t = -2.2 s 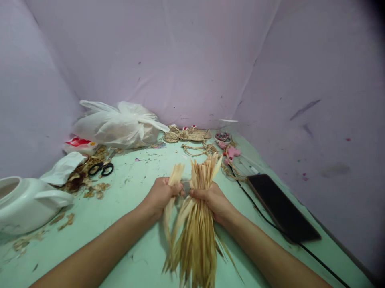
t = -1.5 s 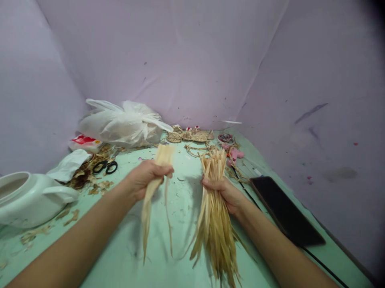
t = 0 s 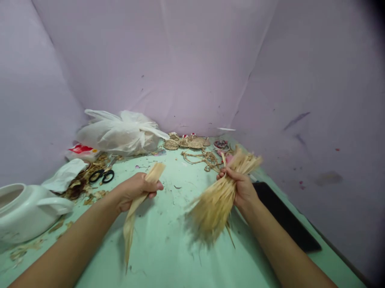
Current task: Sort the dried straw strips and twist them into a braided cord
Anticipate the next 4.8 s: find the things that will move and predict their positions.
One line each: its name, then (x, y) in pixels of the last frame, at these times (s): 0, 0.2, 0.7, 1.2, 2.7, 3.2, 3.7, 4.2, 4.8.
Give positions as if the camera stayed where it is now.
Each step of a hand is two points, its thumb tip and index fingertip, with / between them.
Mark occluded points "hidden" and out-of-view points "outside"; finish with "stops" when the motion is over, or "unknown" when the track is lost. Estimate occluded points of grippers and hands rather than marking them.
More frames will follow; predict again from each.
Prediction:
large bundle of dried straw strips: hidden (219, 218) (207, 225) (203, 229) (195, 222) (209, 210) (212, 224) (197, 228) (198, 233)
small bunch of pale straw strips: (136, 205) (160, 208) (155, 249) (173, 236) (177, 228) (165, 203) (149, 199) (177, 221) (180, 224)
left hand: (167, 187)/(164, 189) (173, 183)/(176, 185) (185, 211)/(176, 213) (198, 209)/(194, 207) (191, 201)/(188, 206) (172, 182)/(167, 190) (162, 186)/(164, 182) (187, 202)/(188, 201) (186, 206)/(184, 205)

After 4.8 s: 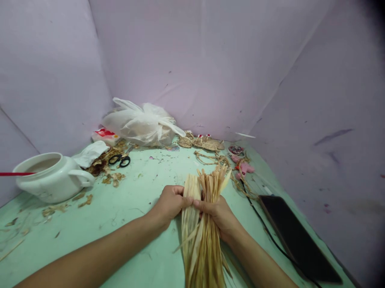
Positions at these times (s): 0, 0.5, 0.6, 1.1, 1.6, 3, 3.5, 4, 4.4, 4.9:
large bundle of dried straw strips: (206, 230) (205, 229) (206, 231) (240, 221) (210, 226) (219, 219) (227, 222) (237, 211) (237, 205) (203, 189)
small bunch of pale straw strips: (189, 218) (192, 218) (190, 217) (156, 162) (180, 212) (163, 161) hidden hidden hidden hidden
left hand: (198, 202)/(195, 202) (197, 204)/(196, 206) (198, 200)/(196, 203) (166, 165)/(160, 166) (196, 196)/(197, 196) (171, 161)/(164, 163) unknown
right hand: (194, 202)/(194, 196) (195, 205)/(193, 195) (197, 203)/(195, 193) (228, 190)/(231, 183) (203, 196)/(203, 191) (212, 193)/(215, 191) (214, 193)/(214, 191) (231, 185)/(233, 182) (234, 181)/(236, 178) (191, 177)/(193, 180)

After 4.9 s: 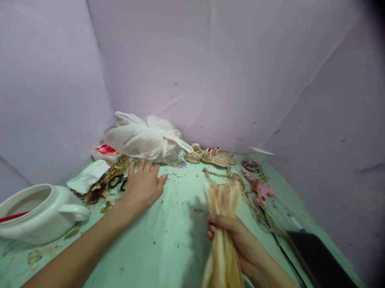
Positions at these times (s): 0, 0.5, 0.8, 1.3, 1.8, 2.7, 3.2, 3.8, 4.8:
large bundle of dried straw strips: (223, 240) (134, 228) (138, 227) (136, 231) (143, 205) stops
braided straw cord: (233, 178) (233, 178) (233, 178) (233, 178) (231, 174) (243, 182) (239, 177) (239, 175) (236, 177)
left hand: (162, 172)/(157, 166) (133, 161)/(131, 162) (130, 182)/(124, 190) (153, 195)/(148, 193) unknown
right hand: (204, 216)/(206, 218) (161, 209)/(159, 201) (167, 213)/(166, 204) (152, 218)/(144, 204) (225, 188)/(219, 188) (256, 176)/(252, 177) (228, 194)/(224, 192) (219, 197)/(209, 196) (206, 191)/(207, 197)

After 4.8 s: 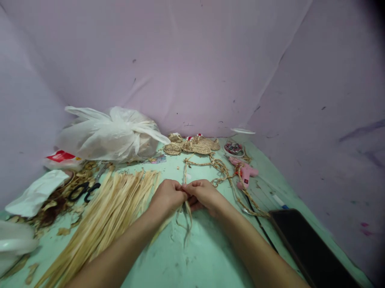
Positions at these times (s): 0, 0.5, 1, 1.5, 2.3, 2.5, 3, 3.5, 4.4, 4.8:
braided straw cord: (214, 166) (212, 166) (213, 166) (213, 165) (214, 166) (214, 167) (208, 167) (205, 168) (214, 166) (214, 167)
single straw strip: hidden hidden hidden hidden hidden hidden (143, 215) (149, 205) (217, 234) (219, 229)
left hand: (186, 196)/(184, 197) (186, 193)/(180, 202) (184, 198)/(182, 200) (182, 201)/(183, 203) (183, 200)/(183, 203) (183, 199)/(184, 202) (179, 202)/(183, 206) (179, 204)/(182, 206) (185, 197)/(183, 203) (185, 198)/(183, 203)
right hand: (184, 186)/(184, 194) (182, 186)/(182, 189) (185, 200)/(184, 191) (183, 200)/(185, 192) (187, 204)/(185, 195) (194, 206)/(195, 205) (167, 181)/(169, 182) (158, 172)/(160, 173) (189, 194)/(190, 196) (189, 198)/(189, 198)

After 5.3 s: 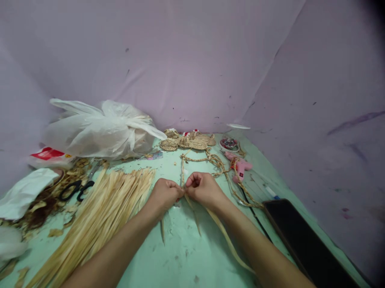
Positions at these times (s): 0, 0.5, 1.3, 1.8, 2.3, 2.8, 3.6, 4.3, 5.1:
single straw strip: (221, 230) (172, 238) (172, 235) (165, 238) (161, 241) (163, 241) (157, 236) (157, 240) (154, 240)
left hand: (183, 193)/(182, 197) (180, 195)/(176, 199) (186, 196)/(184, 196) (182, 195)/(182, 197) (178, 194)/(177, 201) (179, 181)/(180, 187) (181, 189)/(181, 192) (180, 191)/(181, 196) (182, 189)/(184, 186)
right hand: (189, 192)/(187, 188) (189, 196)/(181, 189) (184, 195)/(183, 185) (186, 189)/(187, 196) (183, 192)/(184, 198) (185, 194)/(189, 195) (185, 193)/(185, 198) (186, 192)/(184, 195) (185, 191)/(186, 195)

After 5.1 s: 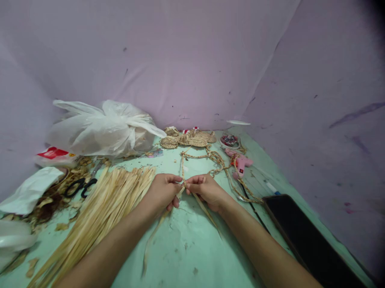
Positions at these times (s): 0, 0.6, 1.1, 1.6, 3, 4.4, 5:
single straw strip: (153, 234) (154, 236) (158, 237) (162, 237) hidden hidden hidden
left hand: (181, 185)/(183, 183) (180, 191)/(180, 196) (182, 193)/(184, 194) (185, 190)/(181, 192) (185, 204)/(187, 205) (181, 195)/(182, 196) (174, 196)/(174, 202)
right hand: (184, 187)/(185, 190) (189, 191)/(183, 195) (182, 208)/(180, 206) (189, 185)/(190, 192) (181, 191)/(181, 191) (183, 206)/(187, 211) (183, 194)/(184, 200)

